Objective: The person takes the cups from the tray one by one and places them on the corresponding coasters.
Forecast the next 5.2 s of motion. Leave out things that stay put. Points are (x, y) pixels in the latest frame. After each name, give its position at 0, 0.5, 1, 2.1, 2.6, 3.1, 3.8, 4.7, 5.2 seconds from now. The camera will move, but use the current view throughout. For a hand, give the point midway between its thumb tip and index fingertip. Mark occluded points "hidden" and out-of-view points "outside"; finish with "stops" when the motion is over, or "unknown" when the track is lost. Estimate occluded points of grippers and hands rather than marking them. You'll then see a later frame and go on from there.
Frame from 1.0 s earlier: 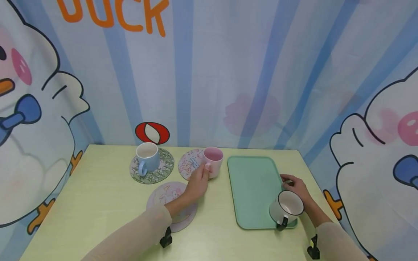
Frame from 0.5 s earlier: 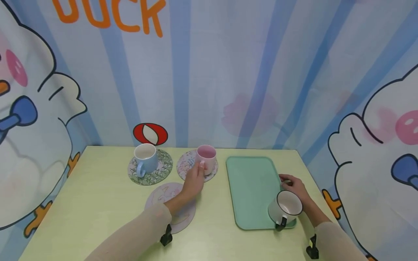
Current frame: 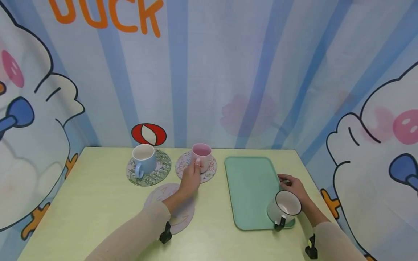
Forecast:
left hand: (201, 161) (199, 159) (198, 161) (195, 162) (194, 163) (196, 164) (208, 168) (221, 176) (230, 184)

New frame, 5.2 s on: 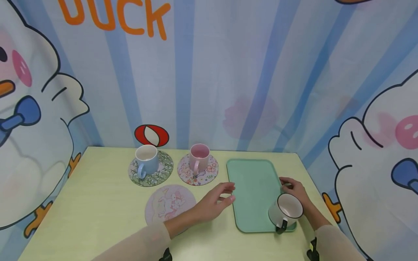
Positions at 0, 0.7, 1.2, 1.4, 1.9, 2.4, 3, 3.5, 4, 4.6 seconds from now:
left hand: (232, 185) (245, 191) (256, 198) (260, 201) (266, 208) (271, 215) (275, 217) (278, 220) (271, 215) (268, 211)

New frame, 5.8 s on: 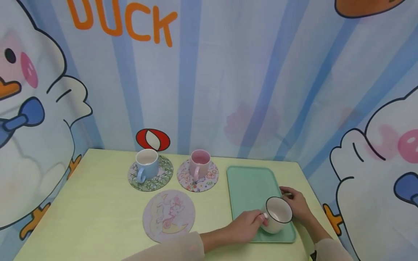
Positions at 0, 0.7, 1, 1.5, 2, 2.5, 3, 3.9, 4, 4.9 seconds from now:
white mug with black rim: (276, 215) (256, 204) (247, 199) (231, 187) (222, 182) (216, 181) (208, 181) (191, 180) (188, 181) (179, 191)
left hand: (261, 213) (241, 204) (234, 199) (219, 191) (211, 185) (205, 185) (198, 185) (182, 185) (180, 186) (170, 195)

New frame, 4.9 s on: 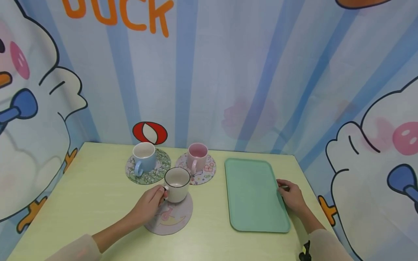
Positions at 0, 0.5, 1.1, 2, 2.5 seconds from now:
white mug with black rim: (177, 184) (173, 188) (170, 193) (169, 196) (168, 196)
left hand: (168, 188) (164, 192) (161, 196) (163, 202) (163, 204)

